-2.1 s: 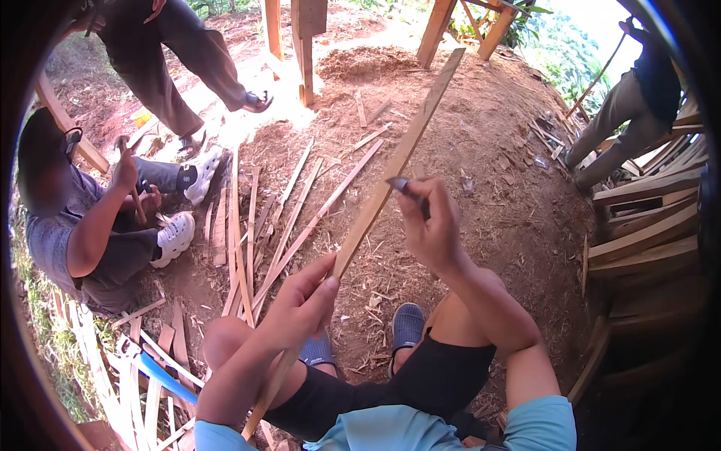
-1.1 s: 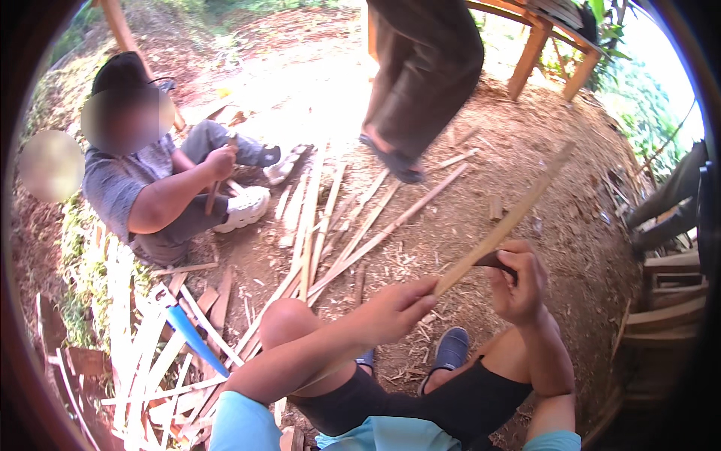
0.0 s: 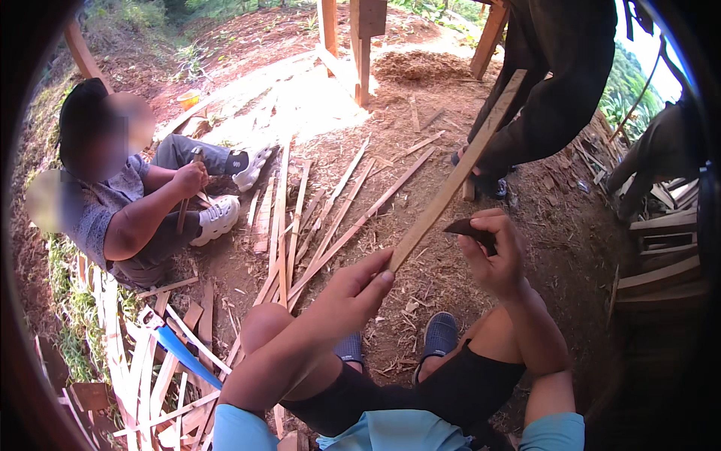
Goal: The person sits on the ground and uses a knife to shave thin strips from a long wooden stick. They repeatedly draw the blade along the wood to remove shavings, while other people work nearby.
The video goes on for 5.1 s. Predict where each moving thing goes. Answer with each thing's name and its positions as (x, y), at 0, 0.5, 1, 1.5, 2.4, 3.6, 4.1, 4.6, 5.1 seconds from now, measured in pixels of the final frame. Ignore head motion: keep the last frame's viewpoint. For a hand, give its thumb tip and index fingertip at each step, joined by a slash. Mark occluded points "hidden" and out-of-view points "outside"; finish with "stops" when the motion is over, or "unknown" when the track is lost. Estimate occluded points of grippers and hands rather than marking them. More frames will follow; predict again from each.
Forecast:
curved knife with wooden handle: (481, 236) (455, 234) (424, 256) (424, 257) (439, 231) (435, 237) (438, 239) (494, 214) (447, 232)
left hand: (392, 275)/(400, 254) (389, 262)/(408, 252) (392, 267)/(405, 270) (398, 263)/(410, 264) (397, 262)/(408, 265) (404, 258)/(417, 256) (397, 268)/(411, 267) (405, 264)/(416, 261) (391, 265)/(408, 261)
right hand: (465, 238)/(479, 226) (439, 238)/(451, 232) (430, 253)/(439, 247) (427, 255)/(438, 251) (433, 237)/(445, 232) (430, 246)/(441, 239) (434, 247)/(443, 242) (483, 183)/(489, 187) (439, 239)/(451, 235)

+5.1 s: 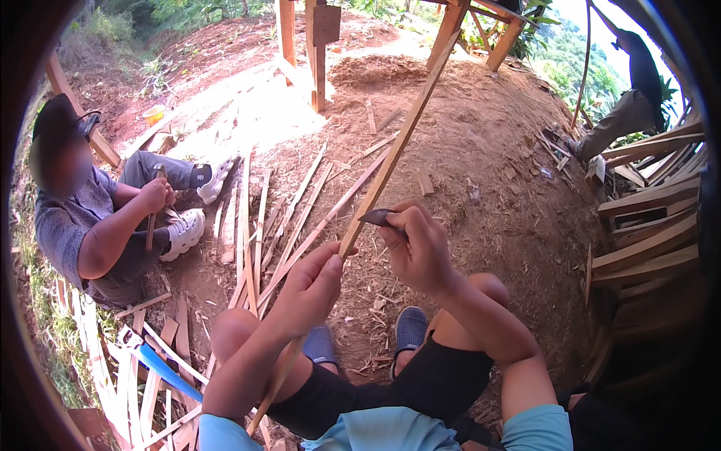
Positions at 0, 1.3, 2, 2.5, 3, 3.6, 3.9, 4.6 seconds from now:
long thin wooden stick: (353, 233) (367, 239) (356, 234) (361, 214) (341, 234) (363, 226) (371, 217) (371, 218)
curved knife with wooden handle: (390, 221) (442, 198) (390, 217) (396, 197) (392, 222) (394, 215) (410, 198) (406, 199)
left hand: (337, 256)/(356, 252) (355, 279)/(352, 275) (346, 263)/(344, 259) (348, 250)/(344, 251) (339, 263)/(354, 262) (348, 236)/(374, 239) (356, 237)/(375, 234) (357, 242)/(375, 239)
right hand: (383, 228)/(394, 223) (433, 185)/(440, 187) (380, 222)/(391, 216) (402, 185)/(411, 186) (382, 223)/(392, 215) (391, 222)/(394, 209) (399, 211)/(403, 200) (404, 214)/(404, 200)

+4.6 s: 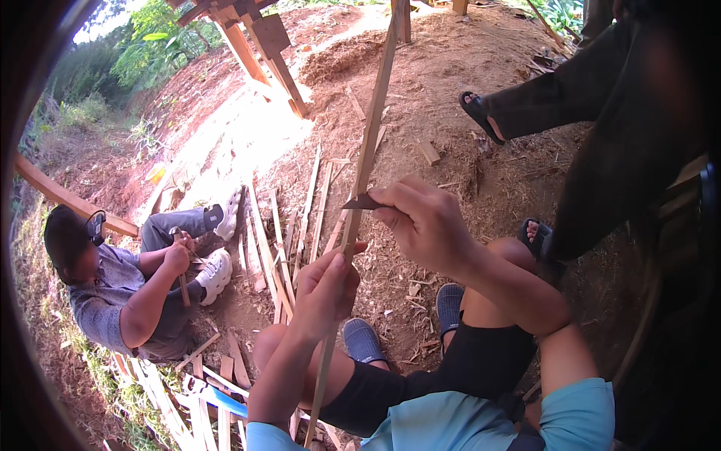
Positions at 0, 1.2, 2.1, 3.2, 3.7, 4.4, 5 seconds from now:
long thin wooden stick: (351, 229) (347, 241) (344, 250) (349, 250) (340, 248) (338, 256) (340, 255)
curved knife with wooden handle: (376, 202) (371, 219) (360, 237) (365, 233) (363, 228) (355, 238) (374, 232)
left hand: (340, 259)/(364, 248) (339, 266)/(360, 255) (336, 263)/(356, 270) (355, 273)/(364, 264) (334, 269)/(350, 274) (329, 271)/(350, 287) (330, 271)/(350, 286)
right hand: (378, 218)/(375, 203) (372, 225)/(385, 221) (363, 250)/(377, 244) (363, 244)/(376, 238) (359, 239)/(363, 224) (350, 254)/(359, 240) (366, 248)/(377, 234)

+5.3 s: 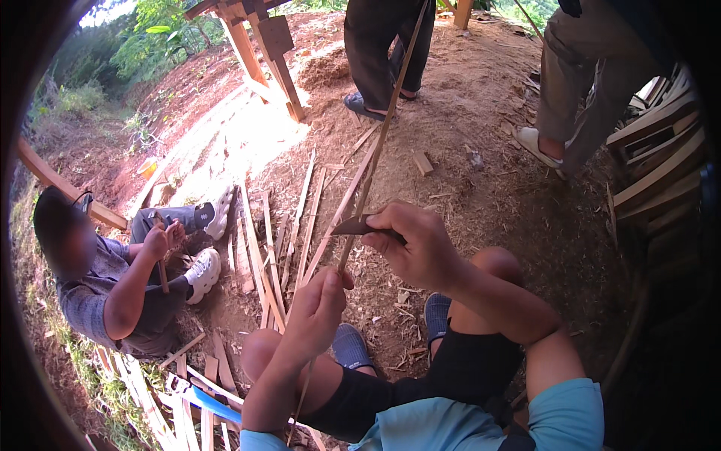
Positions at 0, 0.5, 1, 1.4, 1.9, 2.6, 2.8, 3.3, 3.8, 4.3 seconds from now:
curved knife with wooden handle: (372, 227) (366, 217) (354, 226) (360, 210) (395, 197) (383, 188) (390, 170) (385, 204) (375, 221) (363, 224)
left hand: (332, 270)/(350, 287) (326, 270)/(344, 287) (325, 268)/(345, 284) (325, 262)/(347, 282) (317, 276)/(339, 294) (325, 272)/(346, 290) stops
right hand: (364, 239)/(375, 228) (352, 243)/(364, 230) (356, 233)/(366, 223) (356, 225)/(368, 213) (388, 202)/(401, 192) (374, 203)/(385, 191) (374, 197)/(386, 183) (378, 209)/(398, 204) (373, 222)/(392, 217) (358, 233)/(377, 226)

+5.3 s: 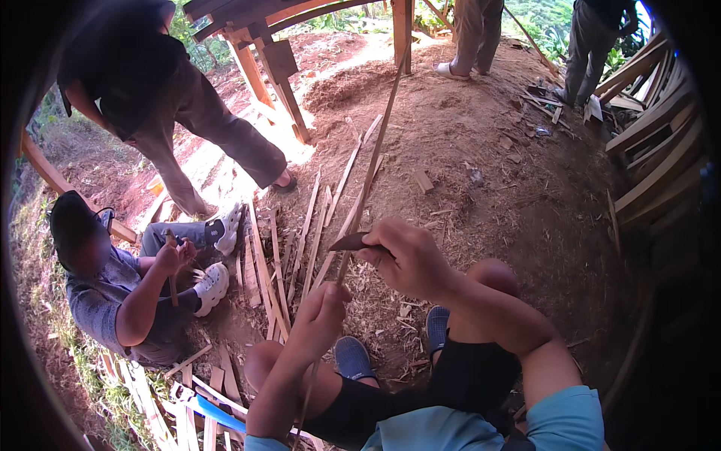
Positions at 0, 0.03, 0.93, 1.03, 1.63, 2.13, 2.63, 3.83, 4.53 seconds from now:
long thin wooden stick: (342, 267) (343, 264) (365, 285) (364, 302) (393, 293) (383, 260) (377, 287) (358, 284) (362, 290)
curved knife with wooden handle: (366, 241) (370, 235) (408, 253) (409, 254) (438, 227) (415, 257) (430, 378) (390, 293) (385, 278)
left hand: (334, 286)/(347, 303) (335, 285)/(347, 302) (354, 267)/(373, 263) (342, 270)/(357, 277) (371, 338)/(400, 348) (377, 289)/(389, 295) (368, 311)/(380, 304) (350, 305)/(367, 314) (354, 307)/(370, 317)
right hand: (361, 251)/(373, 240) (368, 240)/(378, 230) (380, 203)/(387, 203) (380, 205)/(386, 203) (415, 180)/(417, 190) (392, 209)/(391, 212) (439, 331)/(426, 332) (416, 311)/(383, 292) (409, 299)/(384, 276)

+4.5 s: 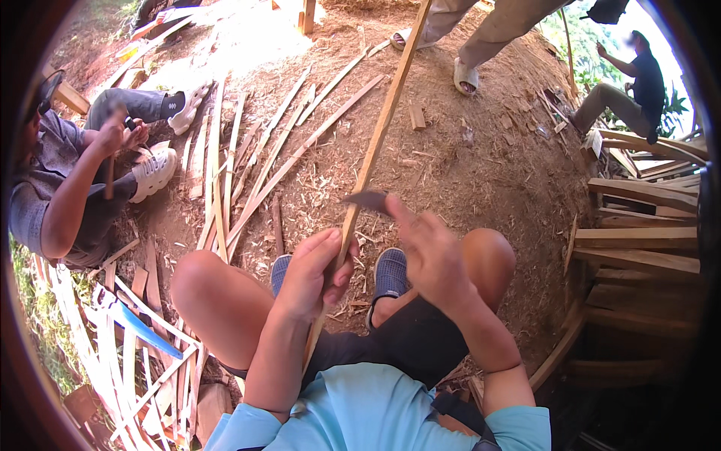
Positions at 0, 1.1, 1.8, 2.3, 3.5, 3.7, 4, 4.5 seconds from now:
long thin wooden stick: (354, 212) (370, 197) (369, 196) (377, 201) (380, 205) (378, 202) (388, 209) (401, 194)
curved knife with wooden handle: (386, 205) (388, 221) (385, 216) (377, 227) (387, 229) (384, 225) (419, 184) (411, 212)
left hand: (338, 231)/(355, 249) (354, 224)/(375, 226) (356, 229)/(377, 235) (361, 232)/(376, 245) (362, 235)/(383, 250) (361, 235)/(379, 253) (369, 242)/(384, 262) (376, 249)/(389, 266)
right hand: (404, 240)/(390, 202) (394, 237)/(384, 210) (396, 227)/(388, 202) (386, 242)/(377, 219) (393, 241)/(390, 225) (393, 233)/(390, 217) (417, 194)/(420, 177) (419, 214)/(420, 188)

